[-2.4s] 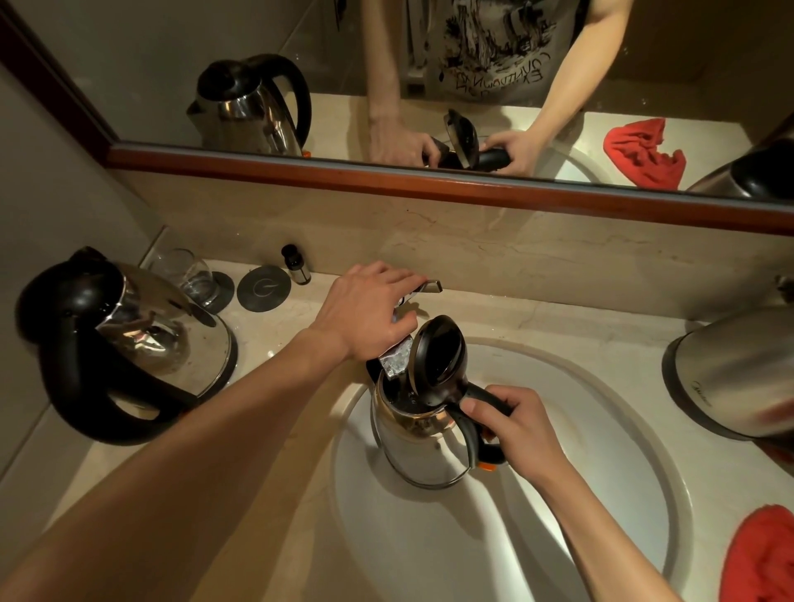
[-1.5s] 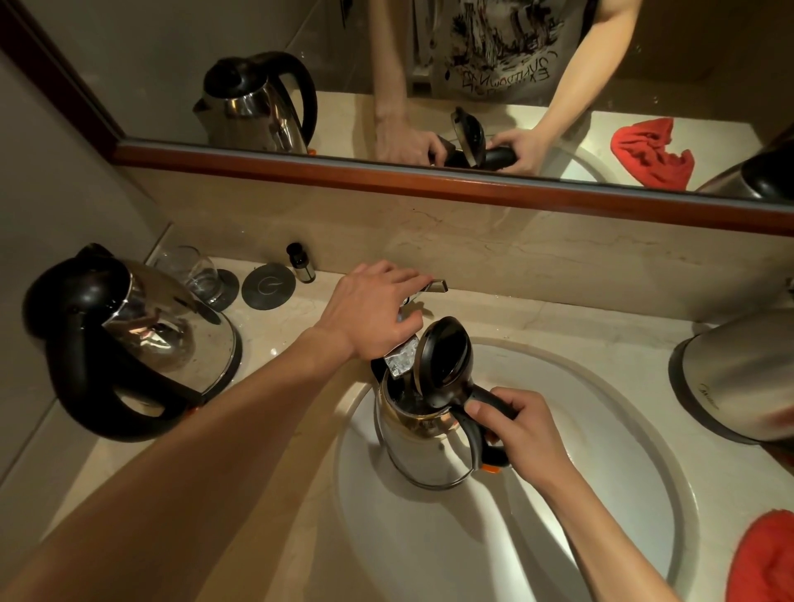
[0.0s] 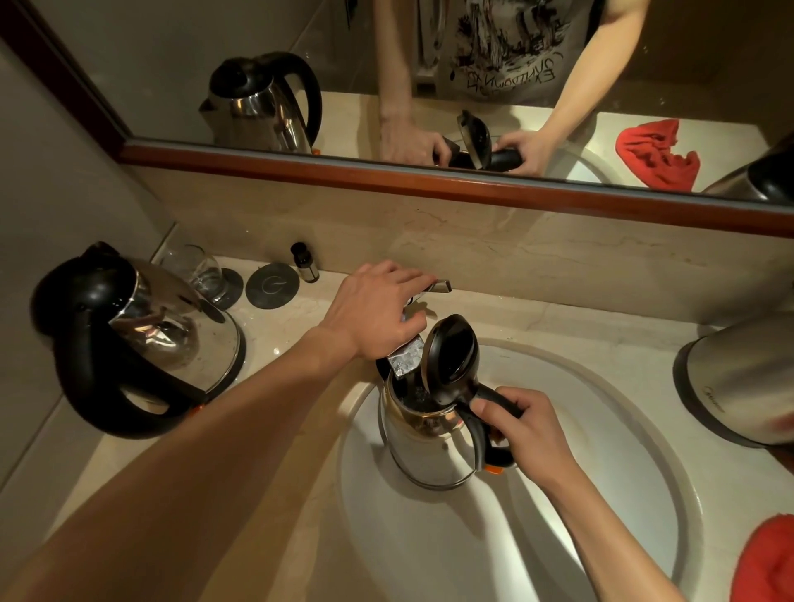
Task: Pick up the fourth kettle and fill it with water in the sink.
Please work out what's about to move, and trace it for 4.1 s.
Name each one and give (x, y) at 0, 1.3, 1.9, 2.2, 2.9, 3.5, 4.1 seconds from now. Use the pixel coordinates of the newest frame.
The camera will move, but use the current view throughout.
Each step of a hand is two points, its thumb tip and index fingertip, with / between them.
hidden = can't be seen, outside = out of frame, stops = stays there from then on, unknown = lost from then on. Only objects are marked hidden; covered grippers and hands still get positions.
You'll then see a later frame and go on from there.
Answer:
right hand: (474, 404)/(495, 432) (475, 403)/(489, 428) (477, 402)/(486, 426) stops

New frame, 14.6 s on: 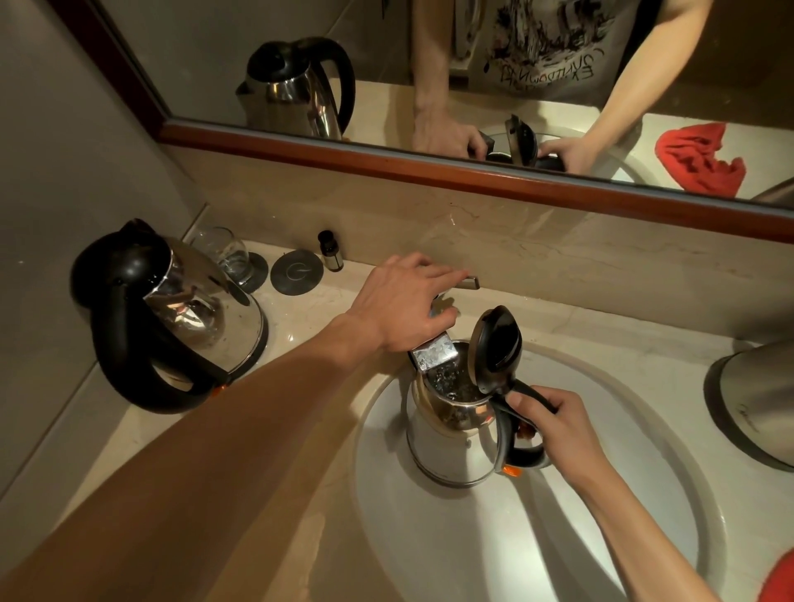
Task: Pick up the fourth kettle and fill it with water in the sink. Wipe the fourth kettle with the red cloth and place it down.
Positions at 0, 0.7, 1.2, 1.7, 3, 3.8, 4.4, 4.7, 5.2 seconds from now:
shiny steel kettle with black handle: (464, 412) (463, 413) (463, 412) (461, 412) (463, 412) (511, 429) outside outside outside
chrome faucet lever: (465, 283) (465, 283) (465, 284) (466, 284) (459, 295) (442, 295) stops
left hand: (457, 304)/(466, 264) (456, 303)/(466, 265) (456, 304)/(467, 266) (456, 303)/(468, 261) (457, 306)/(463, 285) (540, 389)/(559, 308) outside outside outside
right hand: (510, 398)/(506, 419) (513, 400)/(508, 421) (513, 399)/(511, 421) (509, 397)/(507, 421) (511, 399)/(517, 426) (533, 420)/(549, 453) outside outside unknown

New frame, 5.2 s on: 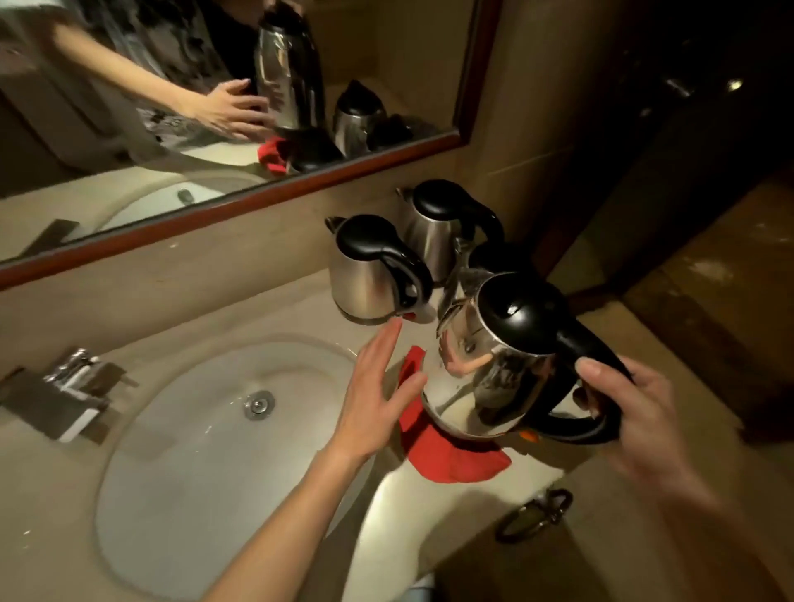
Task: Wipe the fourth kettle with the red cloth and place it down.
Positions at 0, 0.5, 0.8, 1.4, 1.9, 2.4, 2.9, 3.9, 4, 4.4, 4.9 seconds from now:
shiny steel kettle with black handle: (506, 362) (564, 398) (559, 398) (487, 381) (480, 396) (465, 370) (486, 371) (419, 348) stops
red cloth: (444, 444) (444, 425) (463, 351) (434, 336) (487, 312) (396, 385) (456, 483) (437, 451) stops
left hand: (424, 367)/(399, 315) (440, 425)/(431, 426) (461, 342)/(460, 325) (462, 368)/(442, 326) (497, 360)/(501, 311) (402, 369)/(400, 363) (472, 455)/(435, 411) (441, 380)/(384, 308) (439, 379)/(382, 308) (327, 411)/(252, 357) outside
right hand: (577, 364)/(574, 389) (671, 419)/(679, 447) (651, 418)/(674, 455) (545, 398)/(550, 414) (528, 335)/(487, 366) (533, 348)/(516, 391) (557, 354)/(547, 389) (473, 333)/(488, 353) (462, 339)/(481, 355) (340, 381)/(355, 339) outside

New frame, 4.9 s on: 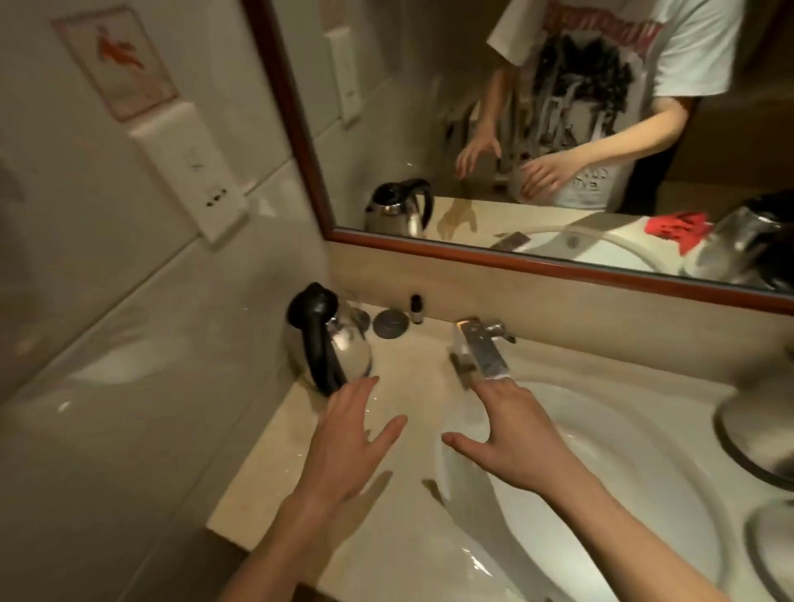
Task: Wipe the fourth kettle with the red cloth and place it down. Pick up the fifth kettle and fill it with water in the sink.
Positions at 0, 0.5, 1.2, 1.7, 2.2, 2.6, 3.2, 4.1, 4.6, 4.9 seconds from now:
shiny steel kettle with black handle: (328, 341) (333, 335) (346, 360) (477, 432) (524, 477) (504, 453) (507, 442) (510, 437) stops
chrome faucet lever: (500, 331) (500, 331) (500, 331) (500, 331) (500, 331) (500, 331) (510, 331) (516, 332) stops
left hand: (402, 412)/(380, 373) (307, 312)/(298, 297) (336, 321)/(319, 306) (493, 388)/(477, 355) (554, 440)/(556, 399) (518, 347)/(515, 323) (530, 338)/(517, 340) (537, 329)/(517, 333) stops
right hand: (443, 431)/(463, 382) (297, 343)/(320, 328) (336, 349)/(335, 369) (494, 417)/(505, 452) (546, 455)/(568, 495) (535, 436)/(558, 474) (544, 422)/(559, 456) (548, 408)/(561, 432) (548, 409)/(561, 441) (549, 414)/(559, 441)

